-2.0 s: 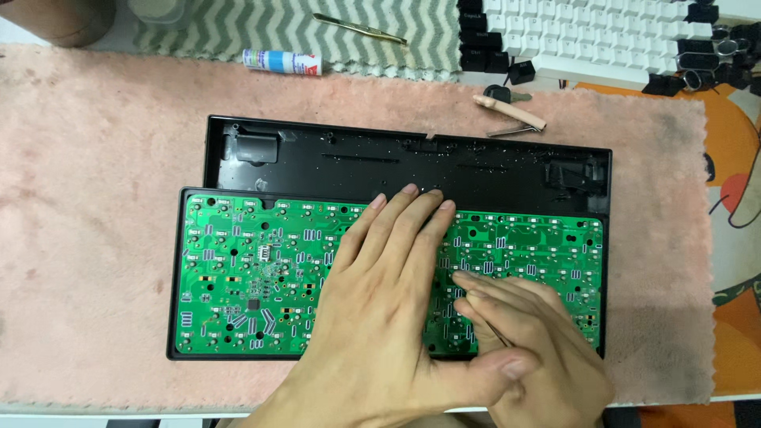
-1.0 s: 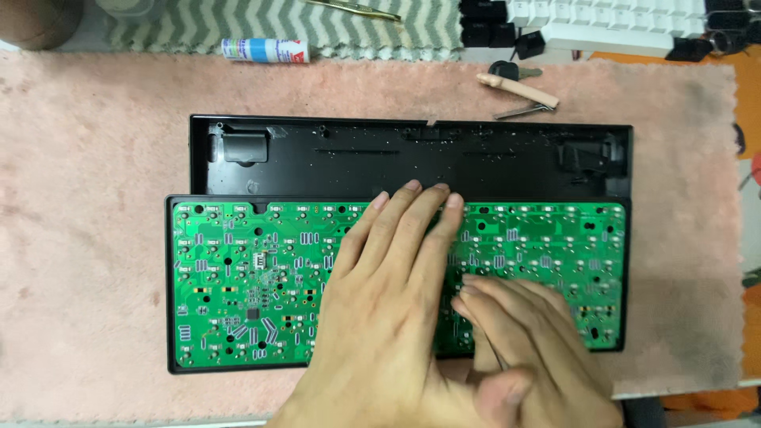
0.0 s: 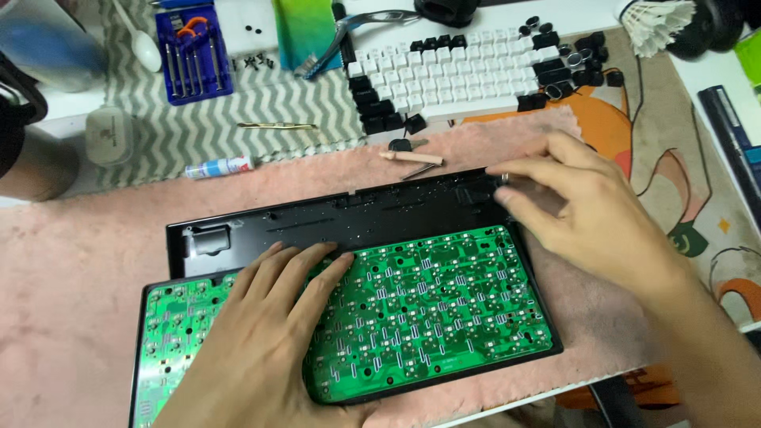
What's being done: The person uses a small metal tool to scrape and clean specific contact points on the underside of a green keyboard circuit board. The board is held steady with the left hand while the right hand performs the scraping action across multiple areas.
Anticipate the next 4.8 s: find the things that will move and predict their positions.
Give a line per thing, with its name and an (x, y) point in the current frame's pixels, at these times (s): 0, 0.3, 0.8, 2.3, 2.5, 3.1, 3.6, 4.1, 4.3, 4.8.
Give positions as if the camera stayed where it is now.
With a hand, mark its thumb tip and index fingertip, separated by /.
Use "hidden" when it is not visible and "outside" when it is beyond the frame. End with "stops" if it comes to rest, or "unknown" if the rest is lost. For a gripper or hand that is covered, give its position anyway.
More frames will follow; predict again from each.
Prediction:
green keyboard circuit board in black frame: (345, 331) (366, 332) (374, 325) (318, 295) stops
small metal precision screwdriver: (507, 177) (513, 189) (433, 257) hidden (524, 229) (455, 292) (427, 314) stops
left hand: (386, 411)/(351, 258) (398, 427)/(364, 260) outside/(360, 257) (353, 374)/(358, 285) (354, 370)/(347, 293) (366, 385)/(326, 241) (369, 381)/(321, 234) stops
right hand: (502, 197)/(488, 171) (508, 215)/(513, 203) (422, 275)/(406, 279) unknown

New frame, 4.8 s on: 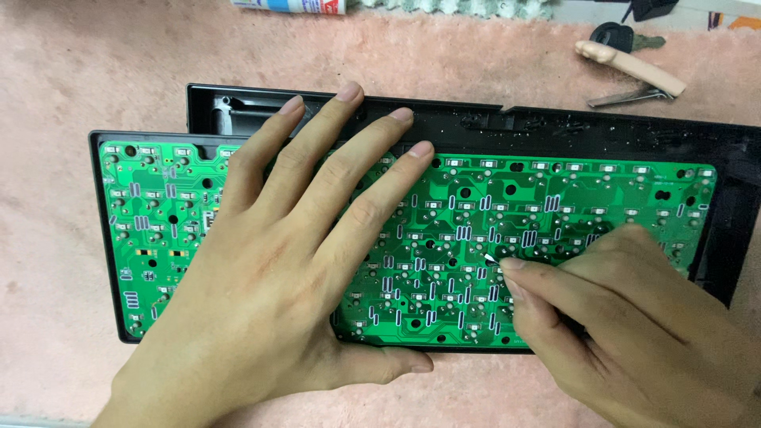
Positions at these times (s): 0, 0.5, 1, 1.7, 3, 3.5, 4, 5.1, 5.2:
green keyboard circuit board in black frame: (402, 247) (402, 248) (400, 247) (396, 249) (378, 250) (371, 250) stops
small metal precision screwdriver: (552, 304) (550, 304) (550, 303) (552, 313) (537, 314) (535, 317) (535, 314) (537, 321) (539, 322)
left hand: (453, 374)/(429, 147) (451, 374)/(427, 147) (451, 373)/(428, 145) (446, 377)/(425, 146) (439, 376)/(417, 153) (438, 378)/(411, 154) (435, 374)/(412, 154) (430, 381)/(409, 162) (426, 380)/(409, 162)
right hand: (519, 279)/(506, 266) (520, 278)/(508, 265) (521, 292)/(526, 284) (517, 291)/(498, 267) (511, 287)/(494, 273) (521, 284)/(496, 270) (515, 282)/(494, 274) (517, 276)/(495, 272) (540, 278)/(514, 303)

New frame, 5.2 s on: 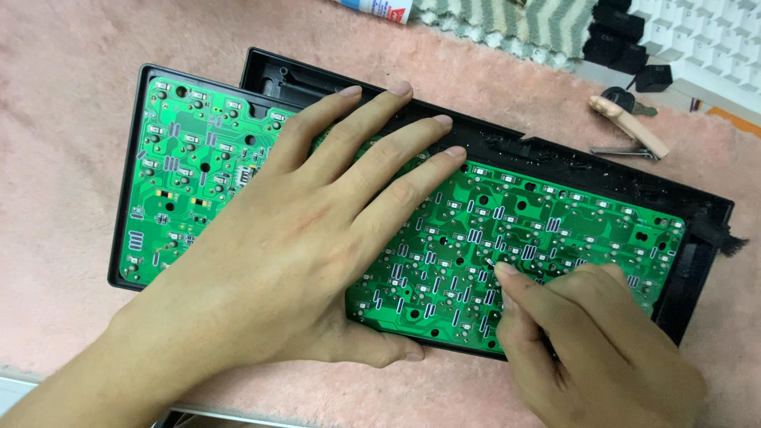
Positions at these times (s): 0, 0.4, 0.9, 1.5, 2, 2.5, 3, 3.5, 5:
green keyboard circuit board in black frame: (396, 232) (371, 231) (350, 226) (347, 224) (347, 223) (349, 223) (348, 225) (344, 226) (461, 245)
small metal precision screwdriver: (535, 321) (542, 304) (539, 298) (553, 307) (556, 306) (557, 304) (557, 304) (525, 294) (591, 223)
left hand: (423, 364)/(458, 155) (412, 368)/(440, 154) (395, 362)/(418, 153) (394, 367)/(414, 151) (392, 363)/(414, 151) (394, 364)/(417, 152) (397, 366)/(420, 153) (405, 366)/(420, 155) (446, 367)/(482, 159)
right hand: (542, 282)/(514, 303) (513, 286)/(524, 292) (520, 269)/(562, 313) (525, 270)/(549, 317) (529, 272)/(543, 312) (532, 270)/(557, 318) (534, 271)/(566, 323) (510, 274)/(563, 335) (533, 234)/(535, 222)

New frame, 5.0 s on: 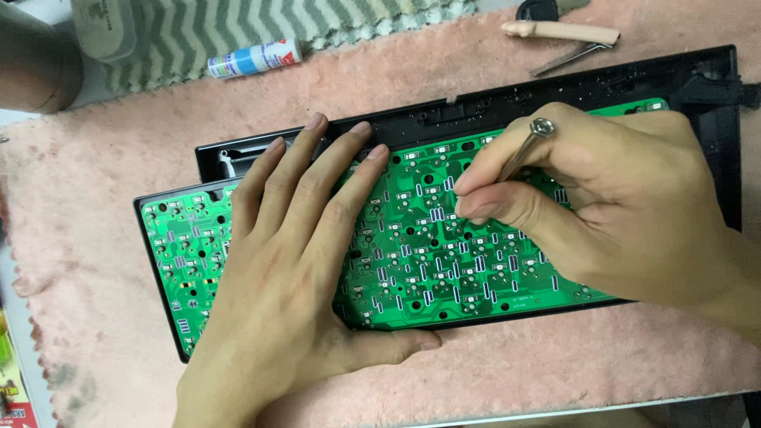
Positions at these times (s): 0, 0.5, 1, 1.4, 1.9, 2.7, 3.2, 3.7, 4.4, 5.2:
green keyboard circuit board in black frame: (407, 233) (406, 235) (406, 238) (402, 242) (396, 251) (396, 252) (400, 256) (413, 311) (417, 332) (413, 310)
small metal precision screwdriver: (514, 160) (504, 173) (503, 174) (492, 192) (488, 198) (491, 195) (698, 13) (754, 75) (625, 177) (691, 125)
small frayed black cloth scrap: (716, 93) (716, 93) (716, 93) (716, 93) (716, 93) (716, 93) (732, 88) (750, 82) (575, 200) (657, 106)
left hand: (446, 348)/(386, 151) (449, 349)/(386, 153) (447, 353)/(386, 155) (446, 353)/(396, 158) (402, 305)/(499, 184) (431, 348)/(486, 184) (431, 369)/(404, 144) outside/(407, 188) outside/(429, 241) outside/(465, 291)
right hand: (460, 197)/(465, 182) (464, 205)/(462, 197) (463, 211)/(460, 196) (458, 212)/(456, 215) (466, 205)/(492, 221) (462, 206)/(479, 216) (620, 71)/(575, 48) (738, 101)/(727, 58) (679, 180)/(582, 195) (695, 119)/(642, 103)

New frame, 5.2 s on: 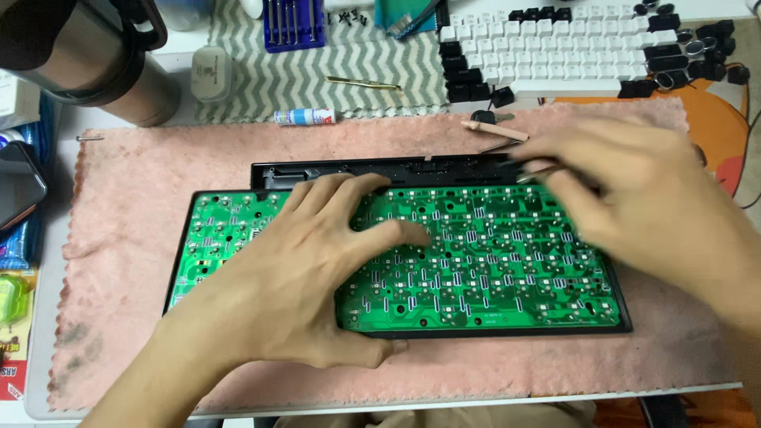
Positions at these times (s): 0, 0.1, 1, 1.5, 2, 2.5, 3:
green keyboard circuit board in black frame: (395, 256) (386, 251) (366, 230) (362, 224) stops
small metal precision screwdriver: (545, 172) (559, 173) (599, 162) (483, 181) (495, 202) (485, 203) (487, 206)
small frayed black cloth scrap: (535, 166) (573, 165) (569, 168) stops
left hand: (385, 360)/(426, 241) (394, 348)/(423, 244) (384, 302)/(415, 224) (408, 298)/(403, 155) (412, 306)/(414, 160) stops
right hand: (547, 170)/(522, 159) (574, 162)/(546, 150) (592, 159)/(550, 175) (447, 202)/(453, 186) (466, 213)/(472, 198) (454, 211)/(464, 199) (456, 213)/(463, 201)

